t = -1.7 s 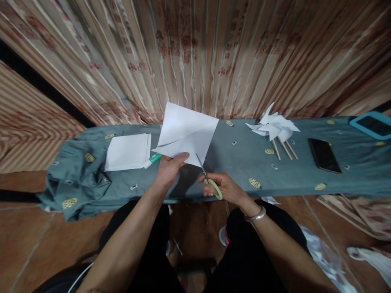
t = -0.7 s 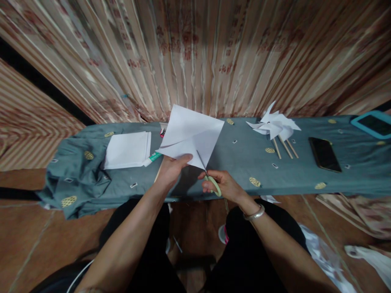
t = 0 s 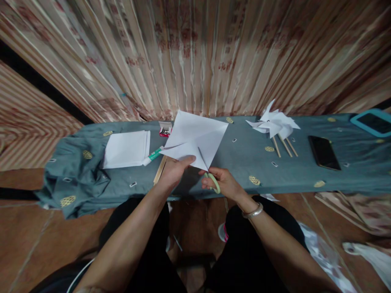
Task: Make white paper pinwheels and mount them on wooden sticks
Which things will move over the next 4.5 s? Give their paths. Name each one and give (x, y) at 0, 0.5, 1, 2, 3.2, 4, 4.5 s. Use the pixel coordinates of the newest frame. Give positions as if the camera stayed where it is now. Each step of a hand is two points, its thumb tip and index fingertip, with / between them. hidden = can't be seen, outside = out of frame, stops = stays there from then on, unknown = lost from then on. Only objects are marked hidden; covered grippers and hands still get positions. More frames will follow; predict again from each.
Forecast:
white square paper with diagonal slits: (194, 140) (194, 139) (193, 140) (194, 140) (193, 140) (188, 141) (207, 157)
green-handled scissors: (208, 171) (208, 171) (208, 171) (209, 171) (208, 171) (237, 165) (235, 157)
left hand: (197, 157)/(191, 155) (197, 158)/(191, 155) (198, 159)/(191, 155) (199, 160)/(193, 156) (197, 159)/(191, 156) (188, 158)/(185, 150) (194, 159)/(197, 159)
right hand: (199, 184)/(199, 178) (200, 184)/(200, 177) (199, 183)/(201, 178) (202, 178)/(200, 179) (198, 182)/(201, 180) (233, 170)/(226, 170) (223, 164)/(225, 162)

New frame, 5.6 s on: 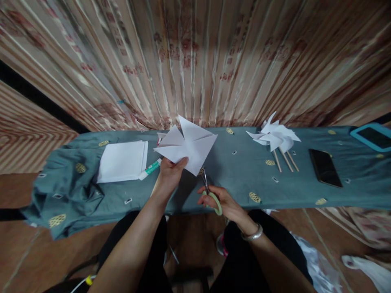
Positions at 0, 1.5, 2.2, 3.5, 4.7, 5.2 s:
white square paper with diagonal slits: (188, 144) (195, 150) (193, 148) (199, 152) (199, 155) (199, 156)
left hand: (190, 158)/(186, 153) (197, 163)/(193, 160) (195, 162)/(190, 158) (198, 167)/(194, 162) (200, 170)/(195, 166) (200, 172)/(196, 168)

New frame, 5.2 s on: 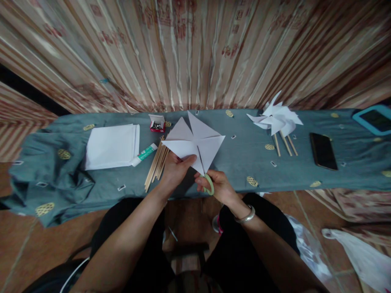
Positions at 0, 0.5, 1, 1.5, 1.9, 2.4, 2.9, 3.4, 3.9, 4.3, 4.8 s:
white square paper with diagonal slits: (195, 140) (188, 138) (190, 145) (200, 160) (197, 162) stops
green-handled scissors: (204, 172) (203, 180) (232, 165) (233, 156) (232, 156) (230, 153) (235, 158) stops
green and white glue stick: (145, 154) (145, 154) (145, 154) (145, 154) (145, 154) (147, 152) (167, 157) (202, 160) (217, 154) (214, 156) (213, 157)
white glue stick cap: (135, 161) (135, 161) (135, 161) (135, 161) (135, 161) (146, 167) (160, 174) (190, 170) (150, 152) stops
left hand: (196, 156)/(192, 153) (189, 152)/(184, 147) (187, 162)/(183, 153) (199, 173)/(195, 163) (164, 169)/(161, 159) (144, 162)/(142, 151) (166, 170)/(168, 166) (192, 175)/(194, 166) (155, 154)/(159, 144) (154, 155)/(156, 143) (179, 166)/(187, 158)
right hand: (193, 180)/(196, 182) (194, 192)/(195, 190) (229, 175)/(237, 166) (235, 161)/(239, 158) (236, 159)/(239, 158) (220, 161)/(222, 158) (186, 163)/(185, 159) (195, 161)/(194, 162) (209, 154)/(208, 155) (205, 158)/(205, 156) (209, 155)/(209, 158)

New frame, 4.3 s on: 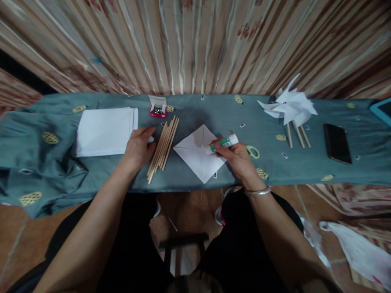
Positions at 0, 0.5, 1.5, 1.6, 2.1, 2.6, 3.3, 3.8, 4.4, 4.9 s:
green and white glue stick: (222, 144) (221, 145) (221, 148) (220, 148) (217, 147) (214, 146) (216, 150) (218, 147) (214, 146) (223, 144)
left hand: (154, 143)/(156, 129) (183, 154)/(191, 146) (206, 176)/(209, 163) stops
right hand: (213, 145)/(212, 144) (218, 142)/(216, 147) (211, 151)/(214, 147) (210, 152)/(214, 147) (207, 149)/(210, 147) (204, 150)/(208, 146) (205, 154)/(209, 151) (208, 151)/(211, 149) (204, 151)/(207, 149) (223, 140)/(218, 145)

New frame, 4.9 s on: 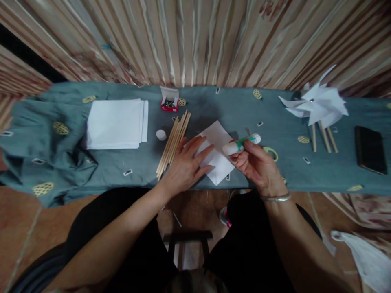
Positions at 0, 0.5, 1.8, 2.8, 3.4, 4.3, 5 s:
green and white glue stick: (241, 144) (233, 142) (218, 147) (157, 134) stops
white glue stick cap: (161, 134) (160, 130) (201, 148) (145, 142) stops
left hand: (209, 167)/(212, 148) (165, 134)/(167, 126) (207, 155)/(203, 144) (154, 143)/(150, 137) (210, 180)/(215, 166) (210, 166)/(212, 165) (211, 156)/(210, 159)
right hand: (242, 139)/(235, 145) (238, 138)/(230, 141) (219, 148)/(214, 143) (232, 162)/(226, 155) (228, 181)/(223, 162) (222, 168)/(218, 160) (221, 166)/(213, 160)

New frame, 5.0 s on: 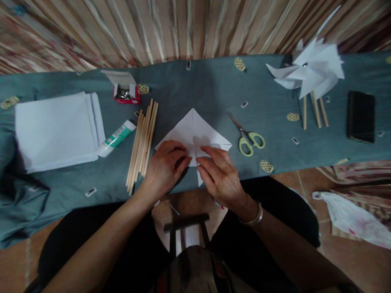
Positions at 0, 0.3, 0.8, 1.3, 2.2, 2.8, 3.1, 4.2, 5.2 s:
white square paper with diagonal slits: (194, 144) (195, 144) (194, 144) (194, 143) (195, 145) (191, 155) (192, 155) (185, 152) (184, 149)
left hand: (189, 157)/(188, 160) (190, 156)/(188, 159) (191, 156)/(187, 158) (191, 156)/(188, 159) (191, 161)/(192, 154) (197, 193)/(199, 179) (190, 187)/(195, 184) (180, 180)/(185, 171) (181, 180)/(185, 171)
right hand: (201, 167)/(192, 161) (201, 167)/(193, 161) (202, 164)/(193, 155) (200, 161)/(192, 151) (219, 144)/(211, 128) (221, 156)/(215, 143) (224, 156)/(215, 147) (194, 164)/(190, 166) (190, 158)/(186, 161)

